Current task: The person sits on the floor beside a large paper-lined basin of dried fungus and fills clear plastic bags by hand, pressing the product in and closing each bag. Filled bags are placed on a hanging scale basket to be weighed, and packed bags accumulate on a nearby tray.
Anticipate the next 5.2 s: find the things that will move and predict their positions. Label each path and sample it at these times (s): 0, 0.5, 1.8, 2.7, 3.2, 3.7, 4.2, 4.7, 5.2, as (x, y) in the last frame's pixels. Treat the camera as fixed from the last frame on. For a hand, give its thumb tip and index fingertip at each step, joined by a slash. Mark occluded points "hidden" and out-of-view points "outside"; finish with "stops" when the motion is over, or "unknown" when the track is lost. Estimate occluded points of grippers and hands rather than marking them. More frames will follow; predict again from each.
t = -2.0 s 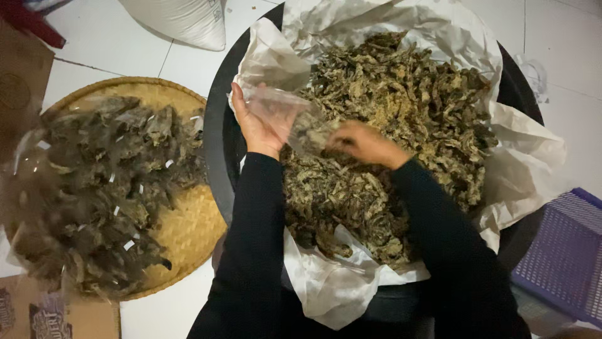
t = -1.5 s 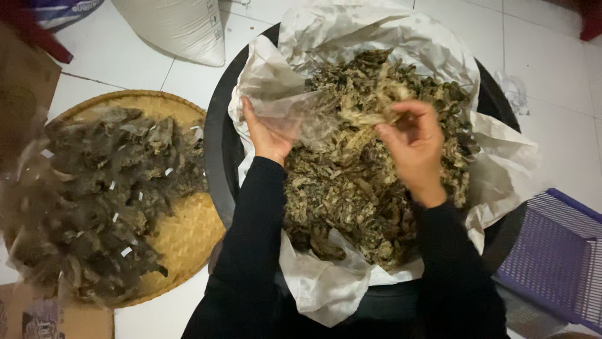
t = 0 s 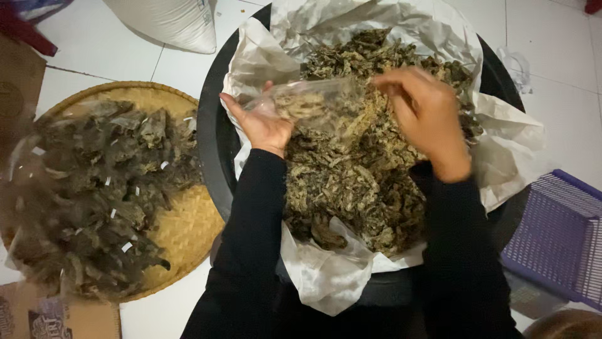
clear plastic bag with white label: (310, 105) (315, 99) (335, 103) (369, 117) (352, 103) (333, 89) (336, 89) (351, 89) (349, 103)
dried fungus piece: hidden hidden (399, 106) (379, 122) hidden hidden hidden hidden hidden
dried fungus piece: hidden hidden hidden hidden hidden hidden hidden (438, 90) (354, 107)
left hand: (220, 94)/(266, 81) (220, 91)/(270, 76) (230, 85)/(275, 63) (313, 83)/(341, 77) (284, 74)/(311, 67) (257, 70)/(285, 57) (260, 70)/(287, 57) (280, 72)/(308, 63) (285, 72)/(313, 66)
right hand: (391, 92)/(375, 84) (362, 120)/(367, 120) (431, 113)/(429, 110) (405, 134)/(401, 119) (438, 102)/(427, 88) (336, 120)/(331, 116) (358, 118)/(345, 110) (473, 98)/(468, 89) (373, 111)/(369, 106)

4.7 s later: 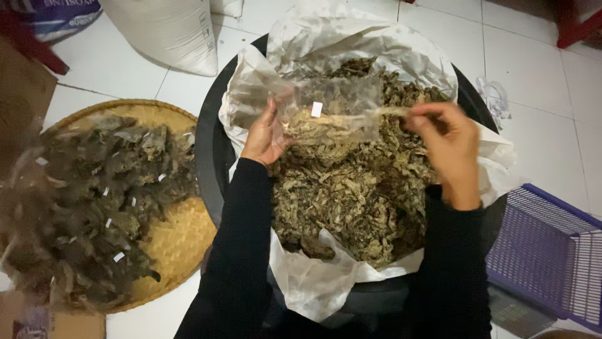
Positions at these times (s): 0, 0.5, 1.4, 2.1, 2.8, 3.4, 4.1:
clear plastic bag with white label: (329, 111) (327, 122) (302, 103) (314, 109) (312, 109) (301, 100) (306, 97)
dried fungus piece: (393, 112) (330, 125) hidden hidden hidden hidden hidden
dried fungus piece: hidden hidden hidden (371, 150) (389, 169) hidden hidden
left hand: (270, 97)/(293, 90) (274, 97)/(298, 93) (237, 95)/(259, 82) (251, 96)/(277, 85) (251, 97)/(275, 84) (239, 96)/(258, 80) (242, 97)/(258, 80)
right hand: (419, 118)/(415, 111) (344, 128)/(342, 125) (281, 159)/(281, 153) (378, 154)/(378, 143) (388, 175)/(389, 165) (355, 139)/(358, 128) (335, 146)/(326, 136)

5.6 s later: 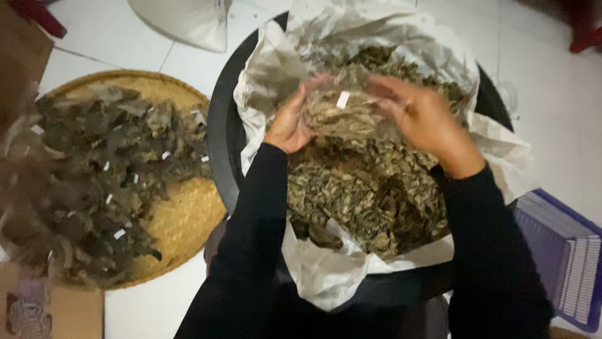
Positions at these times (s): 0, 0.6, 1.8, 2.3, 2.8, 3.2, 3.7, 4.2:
clear plastic bag with white label: (348, 108) (320, 86) (306, 87) (312, 87) (315, 85) (327, 87) (360, 111) (355, 119)
dried fungus piece: hidden hidden hidden hidden (321, 141) (410, 96) (392, 111) hidden
left hand: (302, 83)/(328, 77) (261, 77)/(286, 63) (250, 80)/(272, 64) (254, 80)/(274, 65) (251, 81)/(270, 64) (264, 76)/(287, 65) (304, 84)/(325, 83) (314, 98)/(323, 91)
right hand: (379, 105)/(370, 82) (348, 144)/(357, 125) (327, 138)/(321, 139) (332, 139)/(317, 127) (337, 153)/(334, 144) (430, 111)/(431, 104) (411, 119)/(422, 110) (386, 127)/(382, 112)

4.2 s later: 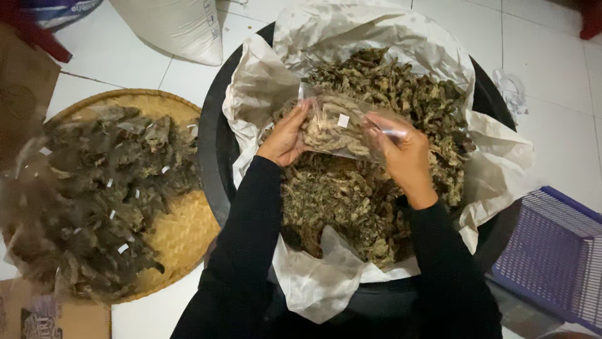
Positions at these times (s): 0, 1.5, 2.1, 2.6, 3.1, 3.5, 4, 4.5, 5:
clear plastic bag with white label: (346, 126) (299, 91) (304, 89) (308, 91) (309, 93) (322, 95) (351, 127) (351, 130) (338, 107)
dried fungus piece: hidden hidden hidden hidden (338, 157) (419, 125) (412, 129) hidden hidden
left hand: (304, 107)/(315, 99) (247, 99)/(256, 82) (250, 95)/(266, 82) (254, 98)/(263, 83) (256, 97)/(269, 82) (267, 97)/(270, 86) (308, 111)/(317, 102) (315, 116)/(316, 103) (288, 103)/(297, 95)
right hand: (375, 133)/(370, 118) (300, 220)/(273, 206) (286, 214)/(281, 210) (332, 193)/(312, 165) (340, 158)/(341, 152) (409, 132)/(419, 116) (415, 139)/(425, 122) (383, 135)/(383, 119) (411, 106)/(406, 96)

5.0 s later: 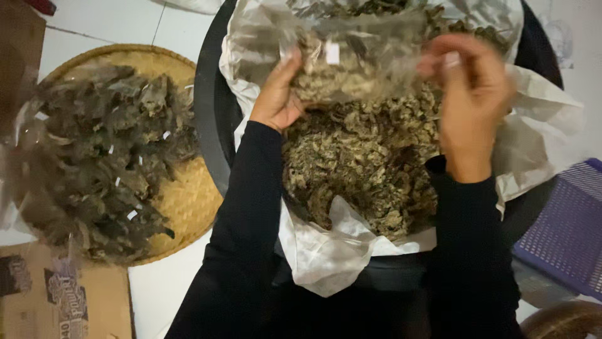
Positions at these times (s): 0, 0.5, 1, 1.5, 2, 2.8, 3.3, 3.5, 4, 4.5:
clear plastic bag with white label: (354, 59) (325, 41) (328, 42) (329, 45) (328, 50) (337, 45) (357, 72) (355, 72) (356, 80) (343, 54)
left hand: (295, 56)/(306, 46) (261, 49)/(276, 34) (263, 49)/(278, 34) (265, 50)/(277, 33) (263, 54)/(274, 36) (273, 48)/(281, 32) (302, 60)/(303, 44) (304, 60)/(305, 44) (310, 62)/(314, 50) (286, 50)/(305, 50)
right hand: (447, 56)/(442, 42) (287, 183)/(285, 173) (309, 148)/(301, 143) (288, 167)/(287, 161) (322, 126)/(322, 107) (424, 74)/(414, 62) (421, 64)/(427, 56) (410, 64)/(412, 51) (383, 82)/(382, 64) (437, 57)/(435, 49)

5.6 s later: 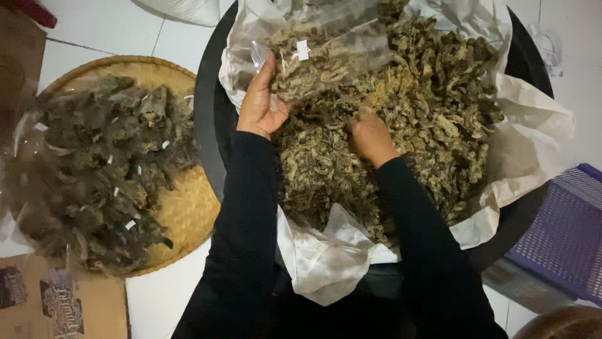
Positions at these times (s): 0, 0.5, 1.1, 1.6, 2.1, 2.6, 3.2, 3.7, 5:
clear plastic bag with white label: (325, 55) (328, 57) (330, 58) (355, 76) (360, 78) (360, 87) (333, 53) (306, 41) (302, 54)
dried fungus piece: hidden hidden (385, 106) (421, 67) (400, 71) hidden hidden hidden hidden
left hand: (269, 56)/(285, 49) (270, 58)/(285, 50) (276, 56)/(289, 49) (308, 67)/(319, 62) (313, 70)/(319, 57) (315, 73)/(326, 73) (273, 53)/(306, 51) (254, 54)/(267, 38) (252, 55)/(265, 36)
right hand: (358, 126)/(354, 116) (369, 134)/(369, 134) (389, 107)/(389, 99) (444, 72)/(437, 61) (409, 74)/(417, 64) (405, 85)/(401, 71) (440, 67)/(446, 60) (294, 174)/(288, 169) (316, 139)/(311, 123)

